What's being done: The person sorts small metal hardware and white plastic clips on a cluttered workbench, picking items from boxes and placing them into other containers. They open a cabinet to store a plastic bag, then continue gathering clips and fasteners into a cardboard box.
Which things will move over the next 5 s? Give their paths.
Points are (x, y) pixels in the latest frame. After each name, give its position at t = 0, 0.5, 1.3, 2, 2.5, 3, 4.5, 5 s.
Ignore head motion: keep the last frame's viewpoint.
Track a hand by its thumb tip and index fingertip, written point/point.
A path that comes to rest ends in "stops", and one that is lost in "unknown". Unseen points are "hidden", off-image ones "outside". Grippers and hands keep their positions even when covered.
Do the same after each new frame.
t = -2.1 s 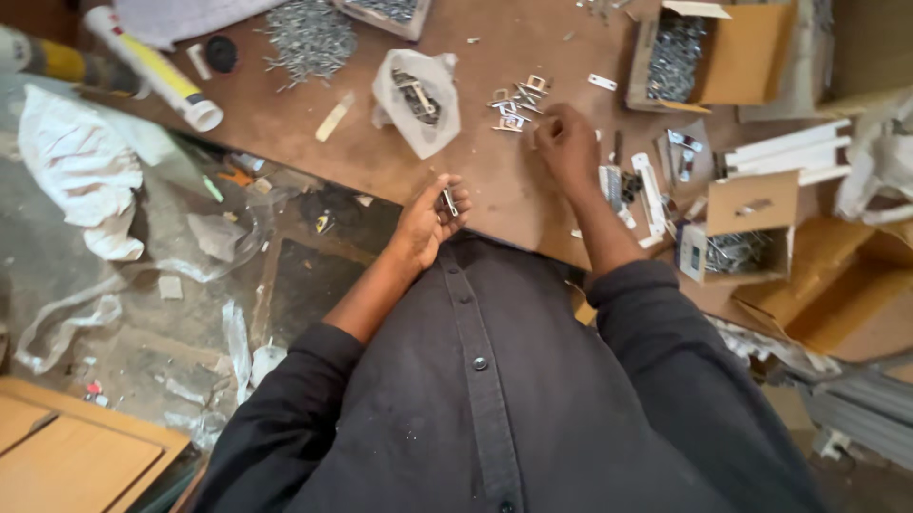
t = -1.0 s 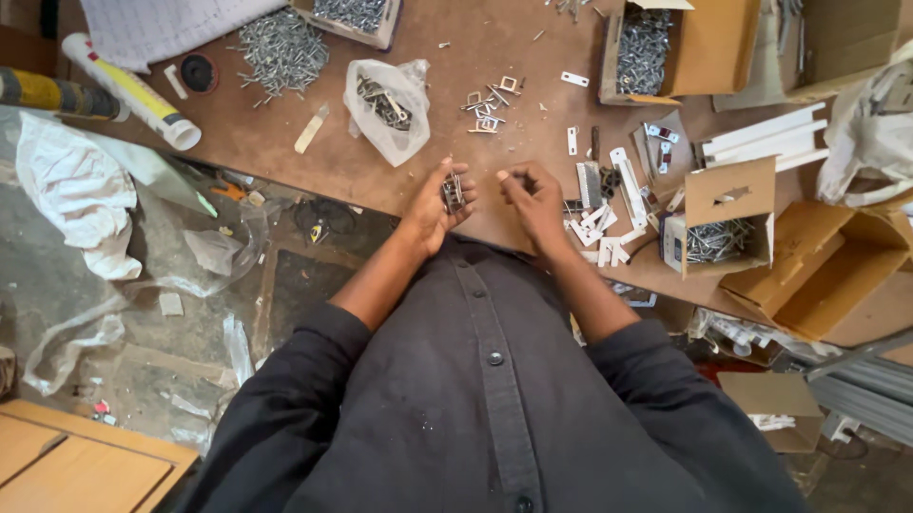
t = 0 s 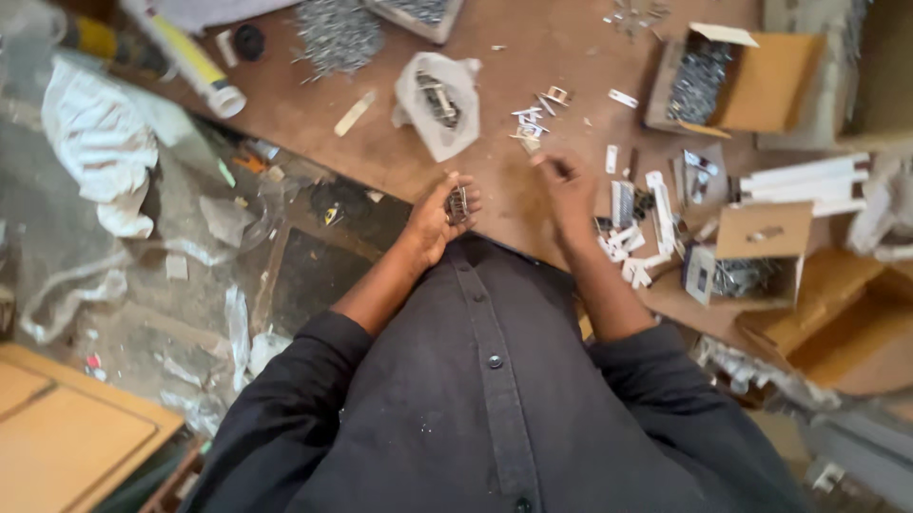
handful of metal latches: (456, 205) (501, 201) (465, 216) (400, 238) (263, 226) (269, 216) (382, 228) (417, 214)
small metal latch with square loop: (556, 97) (556, 97) (592, 146) (470, 258) hidden hidden hidden hidden
left hand: (451, 174)/(469, 180) (501, 168)/(516, 179) (467, 179)/(479, 189) (420, 209)/(432, 213) (264, 188)/(283, 208) (274, 191)/(290, 196) (372, 204)/(387, 200) (406, 185)/(427, 190)
right hand: (536, 154)/(534, 152) (579, 155)/(587, 148) (600, 140)/(598, 140) (475, 264)/(474, 263) (246, 267)/(261, 262) (282, 286)/(287, 286) (541, 125)/(545, 125) (448, 216)/(452, 208)

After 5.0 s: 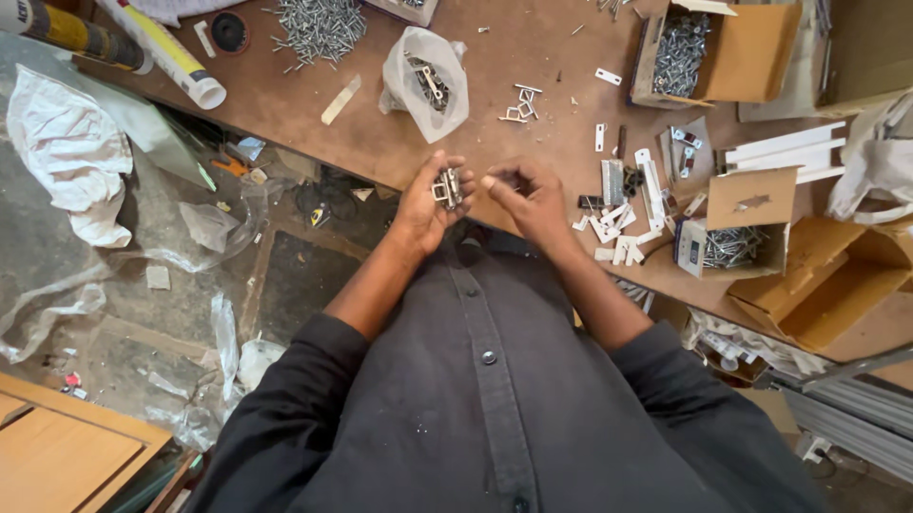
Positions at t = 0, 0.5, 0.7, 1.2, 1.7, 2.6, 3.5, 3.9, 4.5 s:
handful of metal latches: (448, 188) (399, 228) (388, 238) (421, 221) (467, 201) (444, 213) (413, 224) (455, 192) (483, 133)
left hand: (437, 157)/(457, 163) (387, 205)/(402, 203) (376, 214)/(389, 210) (415, 197)/(428, 197) (456, 169)/(478, 176) (430, 179)/(455, 188) (396, 198)/(416, 200) (439, 165)/(460, 164) (449, 142)/(450, 112)
right hand: (488, 182)/(491, 175) (527, 97)/(534, 80) (520, 92)/(527, 78) (576, 104)/(574, 110) (507, 187)/(511, 189) (470, 210)/(476, 208) (488, 146)/(495, 145) (499, 170)/(479, 168) (506, 92)/(474, 91)

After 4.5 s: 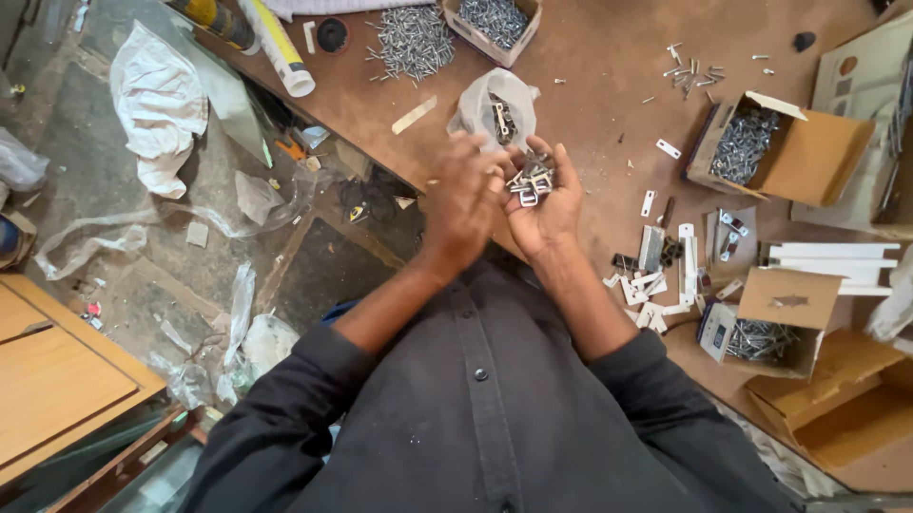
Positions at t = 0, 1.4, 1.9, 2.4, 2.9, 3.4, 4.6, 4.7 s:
left hand: (497, 183)/(504, 156) (423, 195)/(427, 184) (354, 144)/(361, 156) (354, 180)/(393, 211) (353, 222)/(376, 242) (344, 220)/(387, 210) (523, 359)/(540, 301) (528, 364)/(549, 329)
right hand: (562, 148)/(531, 140) (558, 213)/(541, 212) (401, 177)/(393, 170) (247, 175)/(261, 167) (267, 196)/(272, 194) (309, 197)/(348, 164) (548, 313)/(548, 286) (541, 316)/(539, 288)

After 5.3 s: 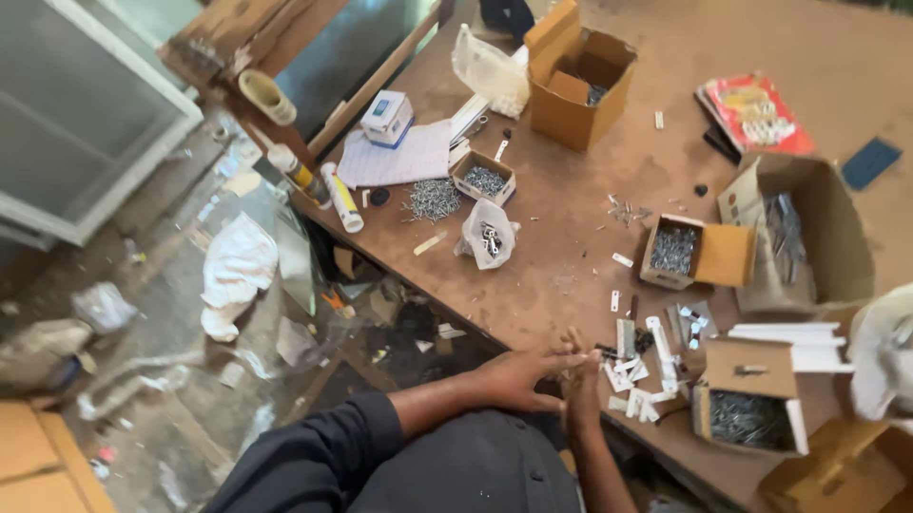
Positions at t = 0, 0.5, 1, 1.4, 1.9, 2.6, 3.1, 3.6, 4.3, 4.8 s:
left hand: (561, 411)/(587, 356) (540, 415)/(573, 382) (447, 356)/(484, 296) (388, 321)/(414, 269) (372, 312)/(390, 297) (427, 264)/(439, 266) (519, 231)/(525, 221) (494, 240)/(495, 233) (536, 236)/(540, 227) (500, 232)/(513, 227)
right hand: (599, 353)/(571, 332) (528, 348)/(509, 332) (494, 313)/(482, 302) (403, 288)/(417, 297) (301, 254)/(333, 230) (474, 306)/(486, 304) (640, 302)/(649, 297) (604, 235)/(609, 231) (545, 296)/(553, 294) (499, 290)/(512, 292)

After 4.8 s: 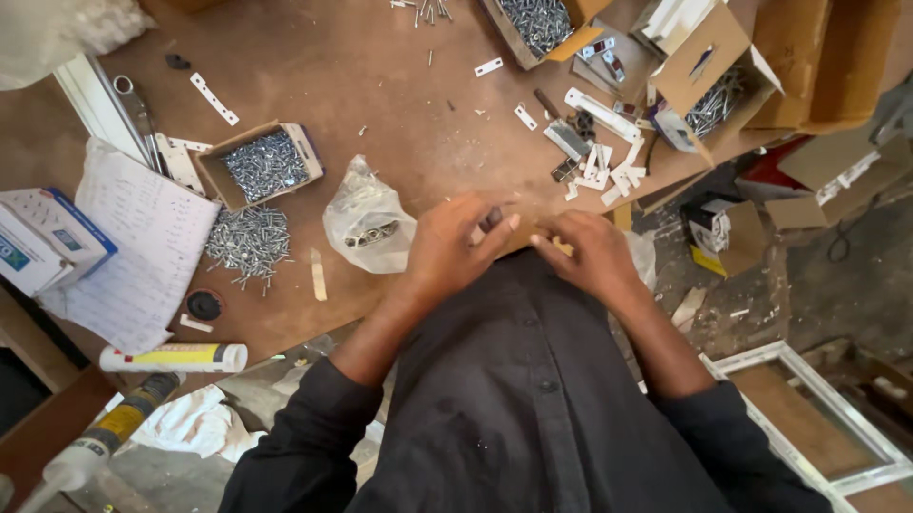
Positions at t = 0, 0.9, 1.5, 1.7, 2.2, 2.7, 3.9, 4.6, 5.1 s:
small clear plastic bag of hardware: (368, 221) (378, 223) (483, 262) (484, 240) (463, 210) (469, 205) (470, 210) (466, 202) (526, 270)
left hand: (514, 220)/(512, 196) (360, 250)/(351, 211) (505, 298)/(525, 279) (490, 268)/(502, 236) (485, 241)/(479, 221) (533, 218)/(475, 198) (524, 226)/(483, 210) (491, 213)/(481, 191) (547, 299)/(528, 273)
right hand: (536, 242)/(542, 225) (470, 292)/(467, 259) (484, 277)/(474, 233) (533, 268)/(519, 215) (711, 182)/(708, 171) (795, 28)/(799, 7) outside outside (580, 188)/(533, 216)

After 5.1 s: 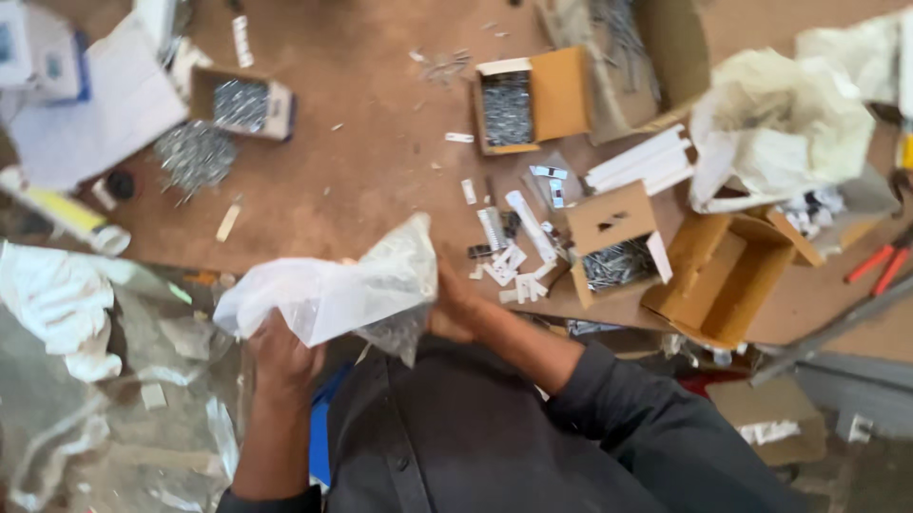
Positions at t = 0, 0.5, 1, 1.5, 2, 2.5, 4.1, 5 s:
small clear plastic bag of hardware: (357, 292) (154, 453) outside outside outside outside outside outside
left hand: (314, 296)/(317, 268) (54, 440)/(74, 446) (20, 511)/(35, 488) outside outside outside outside outside
right hand: (424, 242)/(387, 250) (269, 333)/(235, 357) outside/(22, 482) outside outside outside outside outside

